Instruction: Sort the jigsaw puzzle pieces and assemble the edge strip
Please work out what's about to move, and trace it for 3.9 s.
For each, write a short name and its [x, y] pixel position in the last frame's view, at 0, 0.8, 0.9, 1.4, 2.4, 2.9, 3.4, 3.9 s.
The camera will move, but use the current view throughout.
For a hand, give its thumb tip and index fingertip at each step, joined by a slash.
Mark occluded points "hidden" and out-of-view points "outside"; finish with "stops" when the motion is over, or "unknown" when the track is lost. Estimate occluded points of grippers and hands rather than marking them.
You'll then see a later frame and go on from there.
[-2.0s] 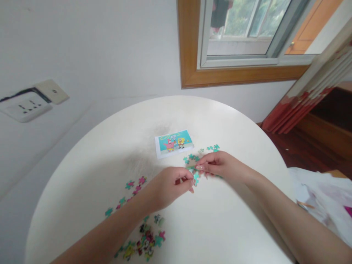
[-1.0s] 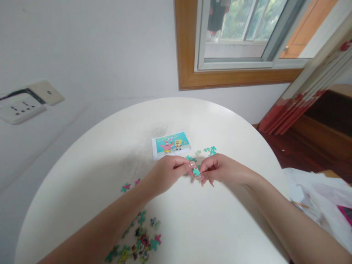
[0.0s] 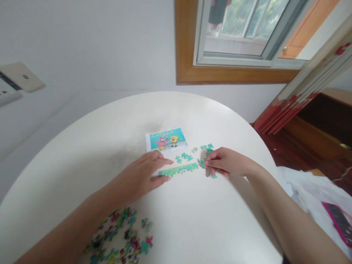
teal puzzle piece: [202, 162] [215, 144] [217, 143] hidden hidden hidden hidden hidden
right hand: [204, 165]/[209, 175] [215, 146]/[218, 152] [217, 144]/[219, 151] [202, 154]/[204, 160] [195, 158]/[190, 155] [199, 155]/[193, 156] [192, 159]/[188, 155] [196, 155]/[189, 152]

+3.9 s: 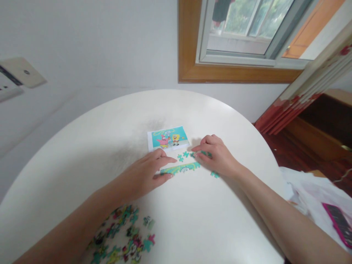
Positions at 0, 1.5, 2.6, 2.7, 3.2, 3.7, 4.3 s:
teal puzzle piece: [186, 154] [190, 154] [192, 154] [192, 155] [198, 152] [201, 160] [202, 158]
right hand: [198, 154]/[191, 150] [193, 157]/[189, 152] [193, 157]/[192, 153] [193, 157]/[192, 154] [201, 151]/[199, 152] [203, 160]/[202, 163] [207, 157]/[204, 159]

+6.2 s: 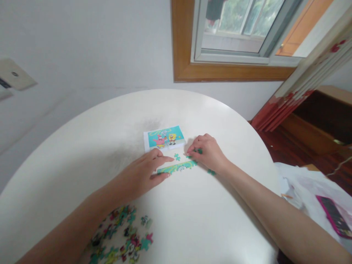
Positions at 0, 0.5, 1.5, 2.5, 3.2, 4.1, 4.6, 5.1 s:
teal and green edge piece: [211, 172] [211, 172] [211, 172] [209, 168] [201, 161] [199, 161] stops
right hand: [189, 152]/[187, 153] [195, 154]/[196, 152] [205, 154]/[201, 152] [209, 170]/[208, 167] [202, 162]/[202, 160] [200, 164]/[198, 159] [204, 161]/[199, 158] [202, 163]/[197, 161]

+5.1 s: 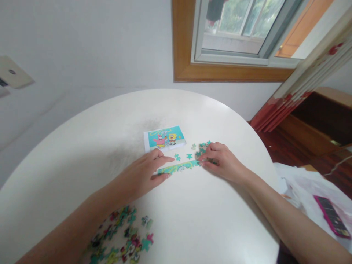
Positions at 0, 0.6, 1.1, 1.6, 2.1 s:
right hand: [202, 163]/[198, 161] [223, 139]/[220, 141] [204, 164]/[199, 160] [203, 165]/[197, 160] [224, 139]/[218, 137]

